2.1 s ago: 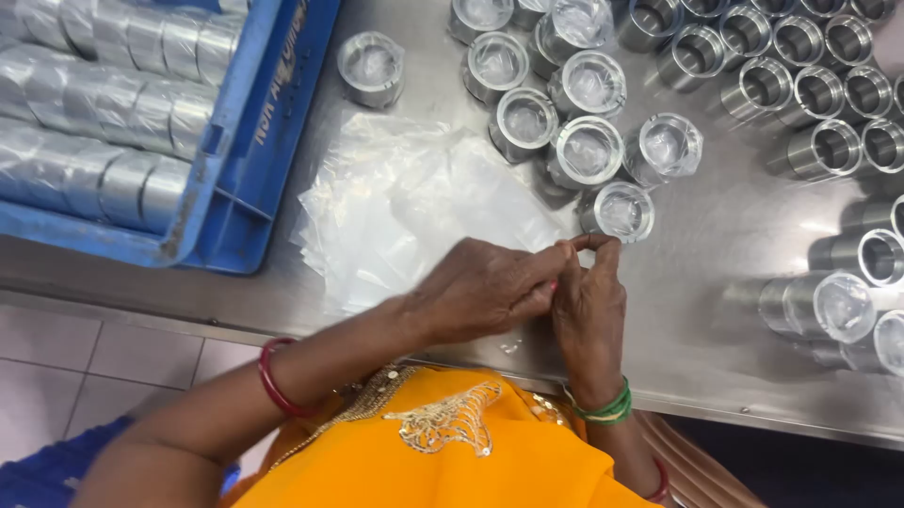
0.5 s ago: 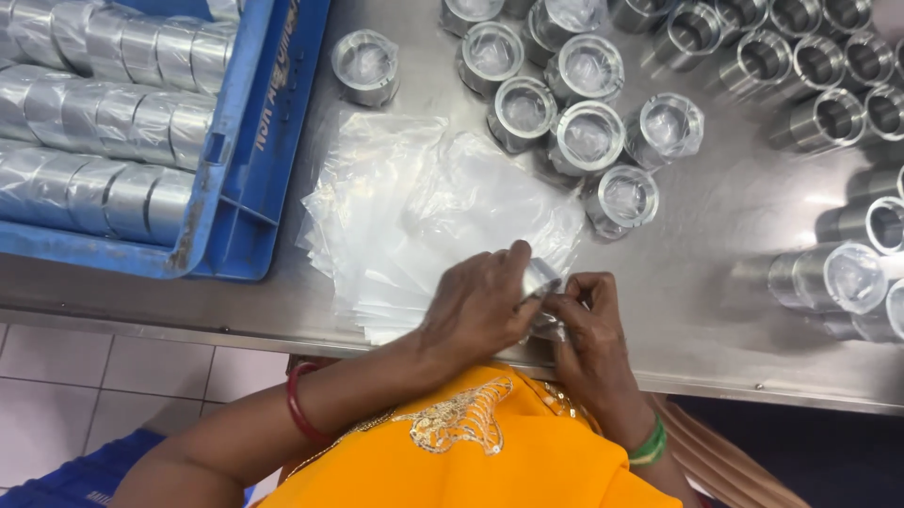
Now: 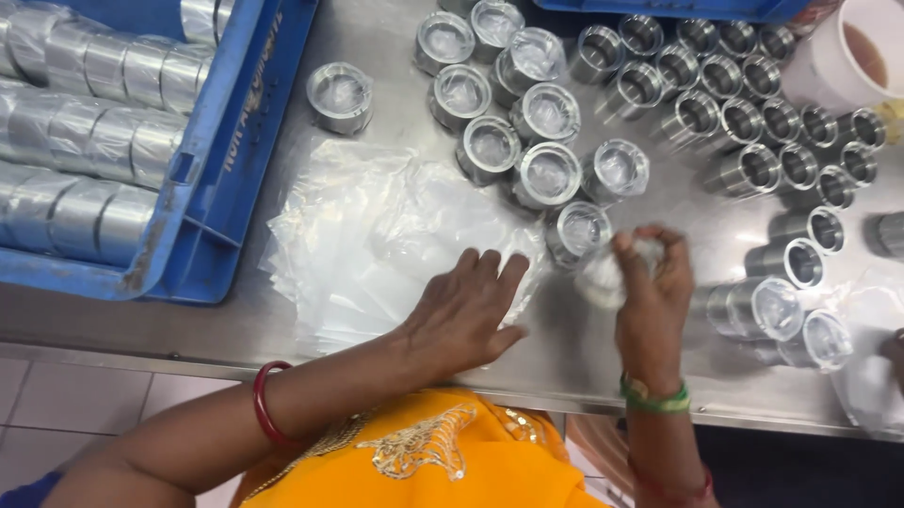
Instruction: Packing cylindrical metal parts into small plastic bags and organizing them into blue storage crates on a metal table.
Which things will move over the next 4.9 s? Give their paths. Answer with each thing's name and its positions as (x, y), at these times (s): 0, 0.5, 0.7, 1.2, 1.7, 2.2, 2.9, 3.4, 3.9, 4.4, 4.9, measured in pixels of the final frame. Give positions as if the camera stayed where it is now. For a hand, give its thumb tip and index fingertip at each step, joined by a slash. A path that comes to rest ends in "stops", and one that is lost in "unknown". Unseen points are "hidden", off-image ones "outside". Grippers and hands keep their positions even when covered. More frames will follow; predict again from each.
metal cylinder: (616, 271) (613, 214) (603, 217) (627, 260) (641, 283) (642, 264) (627, 271) (632, 282) (456, 152) outside hidden
small clear plastic bag: (616, 271) (616, 213) (606, 217) (627, 260) (641, 283) (642, 264) (627, 271) (632, 282) (456, 152) outside hidden
bagged metal cylinder: (579, 233) (579, 233) (579, 233) (596, 270) (619, 291) (626, 251) (615, 256) (622, 265) (422, 133) outside hidden
bagged metal cylinder: (545, 175) (545, 175) (545, 175) (569, 171) (574, 178) (614, 236) (619, 249) (629, 247) (558, 289) outside hidden
bagged metal cylinder: (487, 148) (487, 148) (487, 148) (487, 148) (487, 148) (487, 148) (517, 150) (605, 232) (550, 275) hidden hidden
left hand: (519, 329)/(518, 266) (491, 306)/(495, 308) (516, 339)/(493, 333) (588, 173)/(621, 164) (561, 191)/(583, 178) (577, 289)/(601, 210) (514, 198)/(509, 125) (567, 286)/(600, 217) (555, 294)/(576, 240) outside outside
right hand: (617, 245)/(634, 231) (630, 184)/(656, 183) (609, 210)/(634, 172) (604, 291)/(621, 235) (603, 307)/(620, 262) (604, 273)/(636, 211) (575, 285)/(617, 225) (588, 295)/(629, 232) (518, 248)/(548, 164) outside outside

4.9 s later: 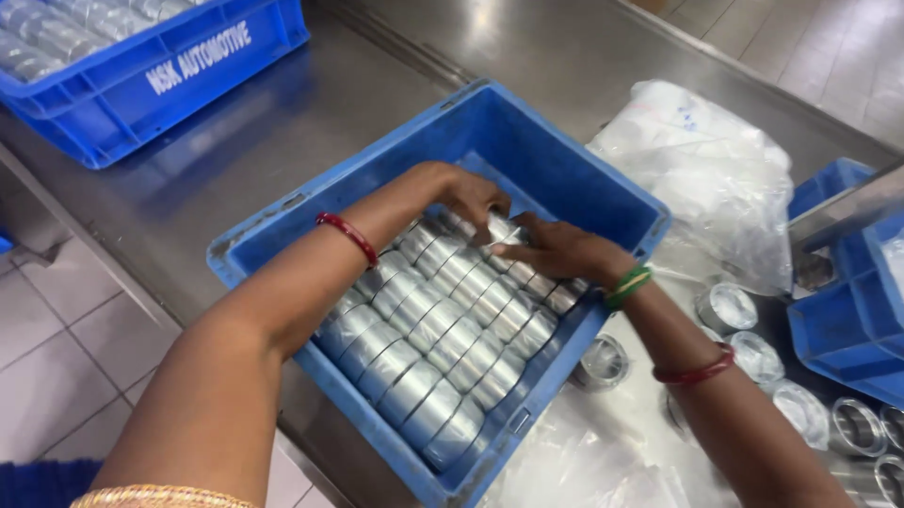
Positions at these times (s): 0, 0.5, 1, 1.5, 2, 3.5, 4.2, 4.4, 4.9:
stack of bagged metal cylinders: hidden hidden hidden hidden outside (434, 206) (425, 185) stops
stack of bagged metal cylinders: (806, 481) (806, 481) (806, 481) (806, 481) (806, 481) (806, 481) (791, 481) (776, 472) outside
bagged metal cylinder: (719, 413) (719, 413) (719, 413) (719, 413) (719, 413) (719, 413) (719, 413) (693, 414) (694, 409)
left hand: (471, 242)/(505, 210) (496, 196)/(496, 206) (495, 202)/(497, 196) (489, 225)/(497, 187) (659, 327)/(681, 311) (437, 208)/(448, 174) (722, 386)/(714, 344) (710, 468)/(738, 405) (701, 473)/(741, 408)
right hand: (495, 250)/(521, 223) (545, 227)/(543, 201) (515, 264)/(519, 226) (545, 256)/(558, 228) outside outside/(839, 480) outside/(803, 474) outside/(802, 469) outside

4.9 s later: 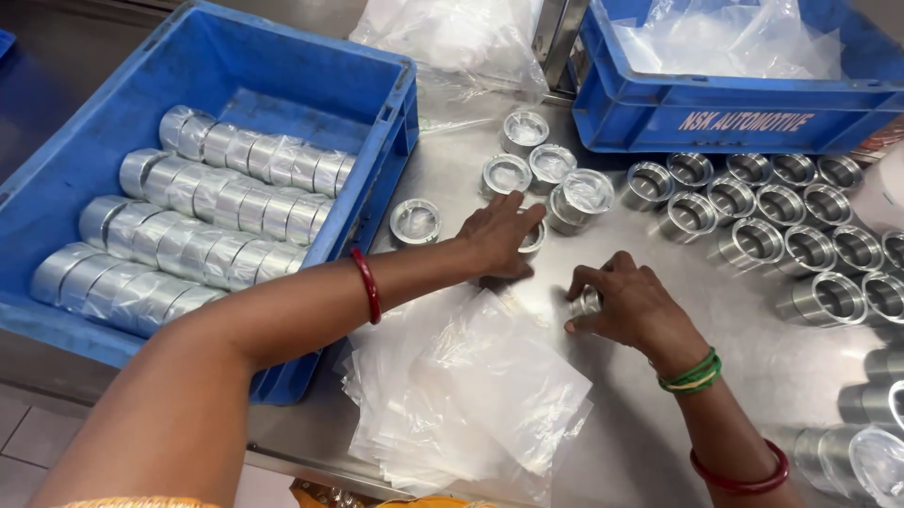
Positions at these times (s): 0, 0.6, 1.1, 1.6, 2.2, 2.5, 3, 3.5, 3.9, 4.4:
stack of bagged metal cylinders: (588, 306) (589, 312) (586, 279) (560, 287) (531, 220) (546, 254) (540, 256) (377, 88) (315, 97) (344, 139)
bagged metal cylinder: (524, 234) (506, 191) (539, 251) (541, 272) (503, 219) (523, 240) hidden hidden hidden hidden
bagged metal cylinder: (506, 178) (517, 163) (550, 229) hidden hidden hidden hidden hidden hidden hidden
stack of bagged metal cylinders: (581, 198) (581, 198) (581, 198) (581, 198) (585, 216) (587, 264) (551, 267) (377, 94) (324, 96) (332, 110)
left hand: (526, 277)/(540, 212) (530, 195)/(529, 138) (553, 263)/(558, 212) (543, 325)/(577, 257) (519, 256)/(526, 196) (516, 281)/(557, 226) (510, 289)/(533, 237) (344, 126)/(356, 41) (299, 132)/(315, 63) (325, 117)/(332, 115)
right hand: (573, 335)/(573, 296) (576, 331)/(583, 297) (559, 285)/(571, 261) (597, 240)/(580, 231) (566, 237)/(593, 189) (565, 276)/(588, 233) (525, 294)/(549, 232) (359, 125)/(364, 36) (301, 123)/(302, 53) (373, 142)/(370, 138)

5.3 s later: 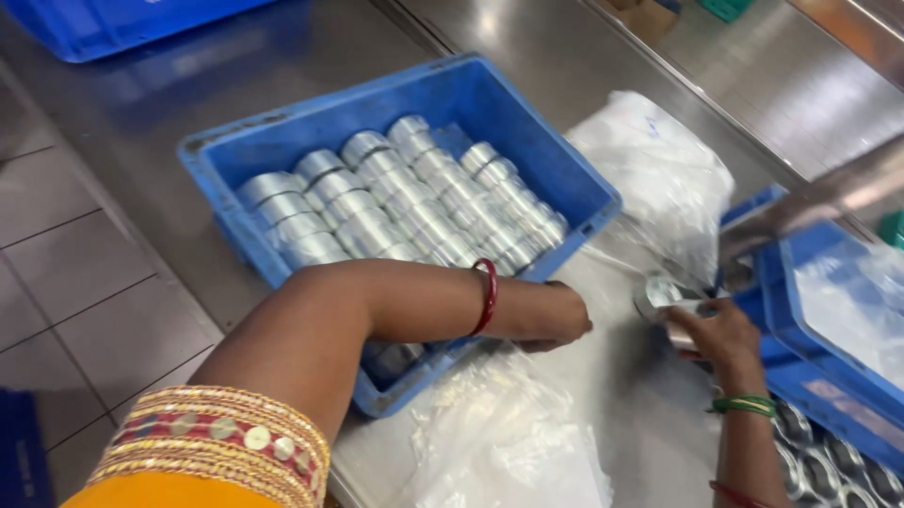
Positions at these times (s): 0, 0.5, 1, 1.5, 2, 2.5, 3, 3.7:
bagged metal cylinder: (565, 322) (610, 338) (605, 380) (633, 389) (636, 386) (641, 382) (533, 88) hidden
bagged metal cylinder: (688, 325) (659, 349) (631, 412) (639, 449) (646, 427) (653, 419) (527, 135) hidden
bagged metal cylinder: (657, 295) (657, 335) (621, 395) (643, 406) (638, 409) (653, 397) (542, 121) hidden
left hand: (546, 332)/(567, 320) (569, 347)/(596, 331) (575, 395)/(643, 347) (598, 418)/(664, 378) (604, 409)/(658, 357) (652, 267)/(670, 214) (459, 35)/(452, 14) (481, 89)/(485, 72)
right hand: (654, 310)/(689, 310) (636, 339)/(679, 333) (592, 410)/(638, 376) (608, 459)/(679, 394) (609, 419)/(662, 371) (625, 384)/(653, 371) (515, 82)/(527, 90) (450, 153)/(456, 137)

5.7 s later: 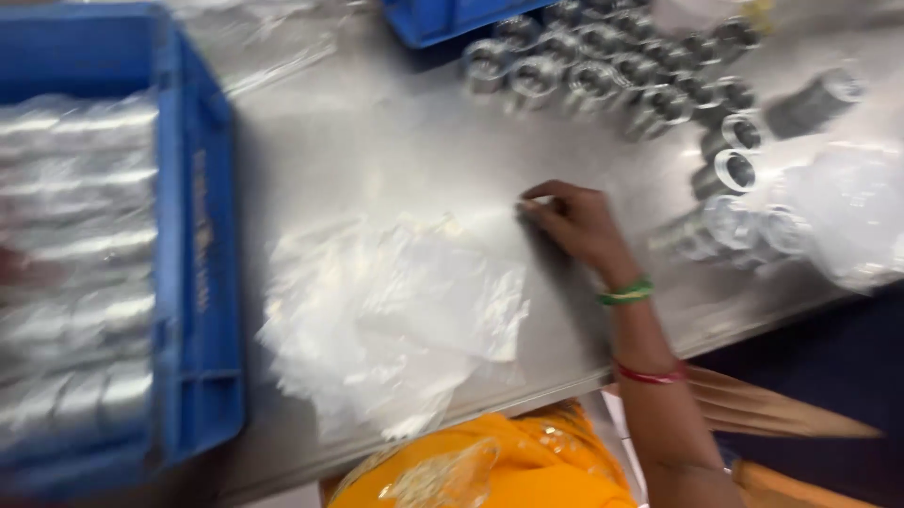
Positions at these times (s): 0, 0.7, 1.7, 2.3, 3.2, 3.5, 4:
metal cylinder: hidden hidden hidden hidden hidden (577, 161) (563, 259)
metal cylinder: hidden hidden hidden hidden hidden (552, 116) (542, 159)
metal cylinder: hidden hidden hidden hidden (541, 97) (504, 124) (489, 153)
metal cylinder: hidden hidden hidden hidden hidden (521, 76) (526, 120)
metal cylinder: hidden hidden hidden hidden hidden (559, 86) (567, 132)
small clear plastic bag: (459, 296) (453, 330) (432, 323) (430, 309) (440, 292) (444, 289) (457, 309)
left hand: (284, 379)/(289, 343) (420, 325)/(399, 297) (469, 384)/(452, 357) (471, 358)/(469, 335) (486, 324)/(470, 323) (477, 310)/(475, 309) (502, 306)/(492, 312)
right hand: (534, 207)/(533, 196) (511, 308)/(512, 284) (477, 311)/(479, 278) (492, 292)/(493, 283) (540, 49)/(562, 15) (527, 106)/(541, 68) (539, 281)/(559, 218)

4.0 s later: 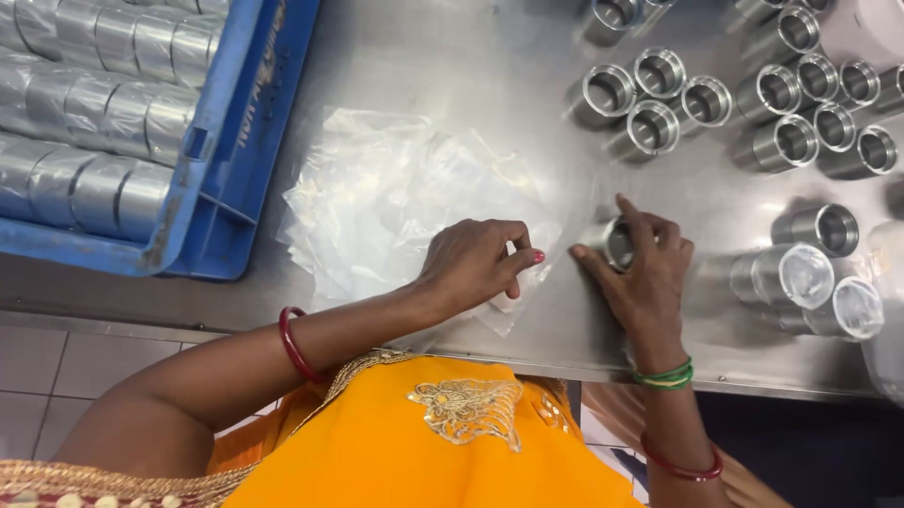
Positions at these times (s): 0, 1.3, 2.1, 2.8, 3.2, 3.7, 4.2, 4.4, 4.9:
metal cylinder: (616, 243) (507, 258) (539, 234) (576, 160) (528, 111) stops
metal cylinder: (647, 130) (647, 130) (647, 130) (647, 130) (654, 124) (614, 257) (537, 285) (555, 271) (600, 286)
small clear plastic bag: (494, 247) (520, 265) (541, 264) (576, 160) (530, 108) stops
small clear plastic bag: hidden hidden hidden (483, 227) (499, 243) (498, 258) (482, 251) (496, 238) (499, 244)
left hand: (538, 264)/(523, 266) (594, 326)/(583, 316) (535, 252)/(532, 224) (535, 325)/(537, 277) (522, 295)/(519, 290) (510, 288)/(504, 279) (501, 282)/(492, 286) (514, 316)/(495, 284) (484, 300)/(485, 281)
right hand: (579, 255)/(631, 199) (572, 297)/(541, 249) (541, 278)/(540, 277) (553, 142)/(573, 138) (614, 113)/(666, 76) (578, 269)/(613, 221) (527, 294)/(542, 249) (540, 283)/(564, 247) (555, 297)/(616, 255)

